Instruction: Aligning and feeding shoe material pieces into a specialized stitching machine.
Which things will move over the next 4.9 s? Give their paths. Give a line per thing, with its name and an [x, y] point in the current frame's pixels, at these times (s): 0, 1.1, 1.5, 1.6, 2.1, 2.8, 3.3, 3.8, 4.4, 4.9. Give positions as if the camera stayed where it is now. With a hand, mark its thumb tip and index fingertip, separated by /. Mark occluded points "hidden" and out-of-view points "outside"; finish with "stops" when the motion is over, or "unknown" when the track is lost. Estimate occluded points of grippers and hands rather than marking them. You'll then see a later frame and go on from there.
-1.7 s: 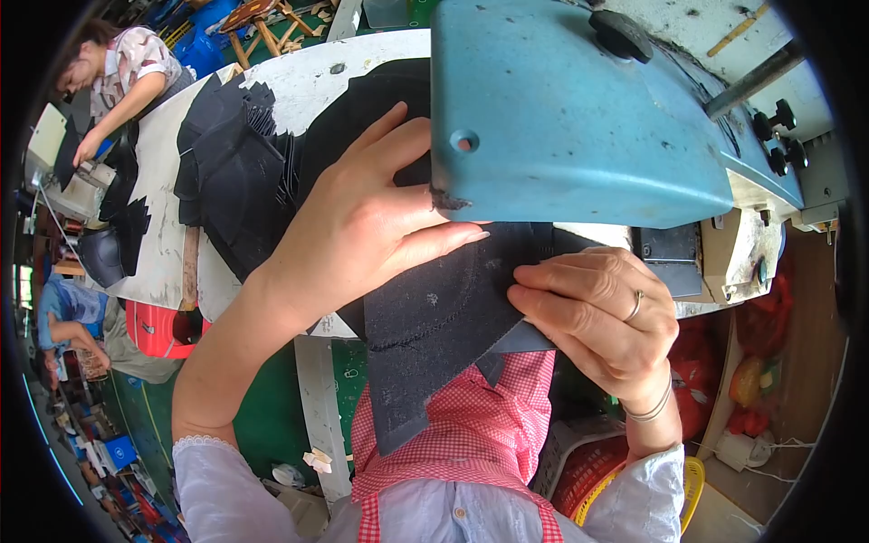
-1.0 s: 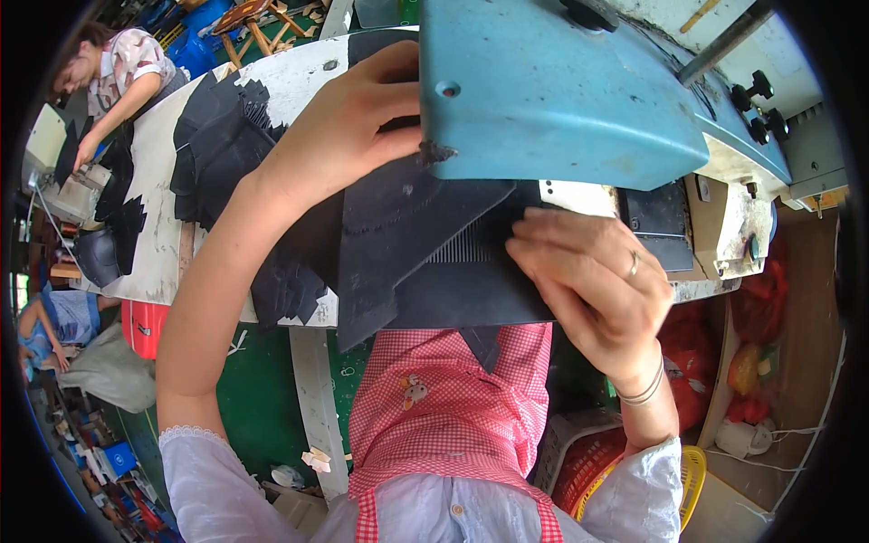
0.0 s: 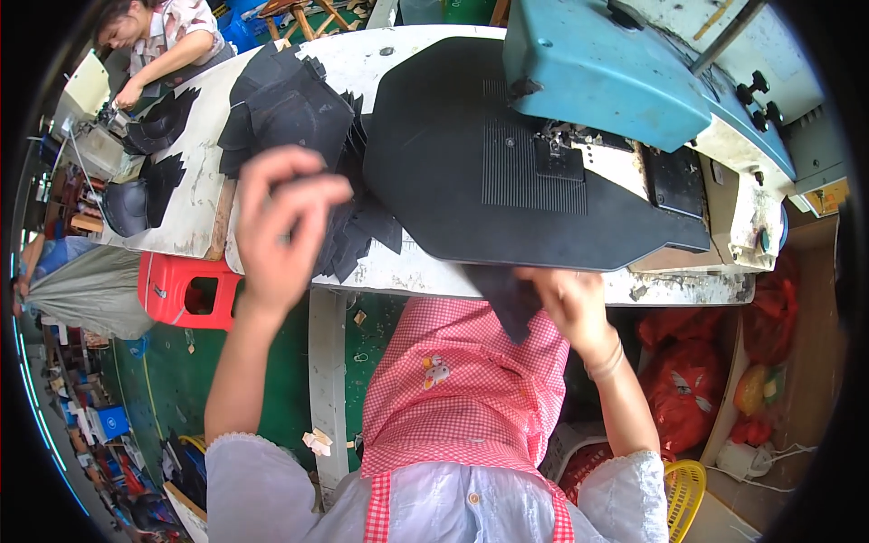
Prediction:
black shoe material piece: [508, 296] [489, 210] [494, 232] [491, 223] [480, 175] [463, 139] [331, 100] [285, 129] stops
black shoe material piece: hidden hidden hidden hidden [511, 303] [511, 303] [511, 303] [460, 297] [469, 201] [497, 208]
left hand: [315, 200]/[331, 181] [503, 262]/[528, 188] [495, 228]/[526, 184] [497, 218]/[520, 186] [490, 163]/[500, 135] [485, 98]/[494, 82] [344, 74]/[353, 50] [330, 223]/[350, 206] [515, 274]/[525, 183] [511, 248]/[533, 171]
right hand: [532, 285]/[517, 275] [555, 266]/[553, 218] [580, 301]/[560, 260] [578, 290]/[562, 245] [570, 233]/[562, 197] [565, 312]/[559, 277] [543, 254]/[540, 250] [520, 328]/[497, 325] [550, 233]/[547, 207] [557, 230]/[554, 204]

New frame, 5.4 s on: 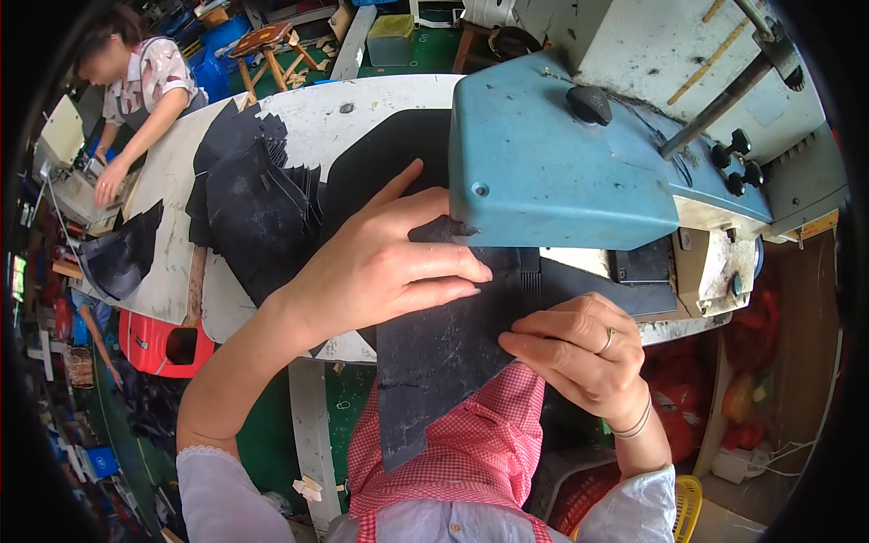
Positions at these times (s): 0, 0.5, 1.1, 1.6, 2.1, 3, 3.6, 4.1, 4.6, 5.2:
black shoe material piece: [437, 310] [432, 266] [419, 229] [370, 245] [246, 242] hidden hidden hidden hidden hidden
stack of black shoe pieces: [269, 233] [269, 233] [269, 233] [269, 233] [269, 233] [309, 259] [197, 372] [128, 460] [118, 471] [107, 482]
left hand: [456, 299]/[471, 276] [447, 244]/[452, 224] [444, 183]/[459, 161] [386, 213]/[395, 199] [264, 231]/[257, 213] [273, 243]/[294, 248] [226, 365]/[250, 340] [122, 411]/[138, 394] [113, 429]/[93, 378] [50, 356]/[62, 369]
right hand: [527, 367]/[511, 338] [522, 310]/[513, 290] [531, 302]/[523, 285] [537, 368]/[530, 365] [464, 372]/[462, 347] [381, 265]/[388, 263] [253, 340]/[262, 303] [160, 410]/[171, 376] unknown

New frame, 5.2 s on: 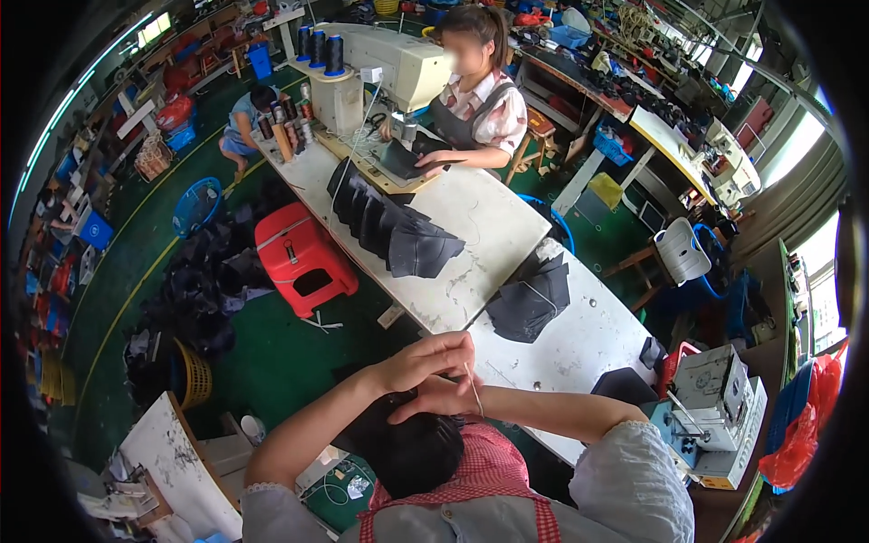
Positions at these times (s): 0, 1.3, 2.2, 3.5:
stack of black shoe pieces: [407, 441] [529, 363] [525, 366] outside
tied bundle of black shoe pieces: [530, 300] [530, 300] [511, 327] outside
white elastic band: [474, 387] [549, 377] [544, 390] outside
left hand: [467, 359]/[460, 368] [489, 289]/[498, 293] [502, 320]/[489, 319] outside
right hand: [392, 425]/[387, 391] [580, 363]/[559, 356] [576, 363]/[554, 363] outside

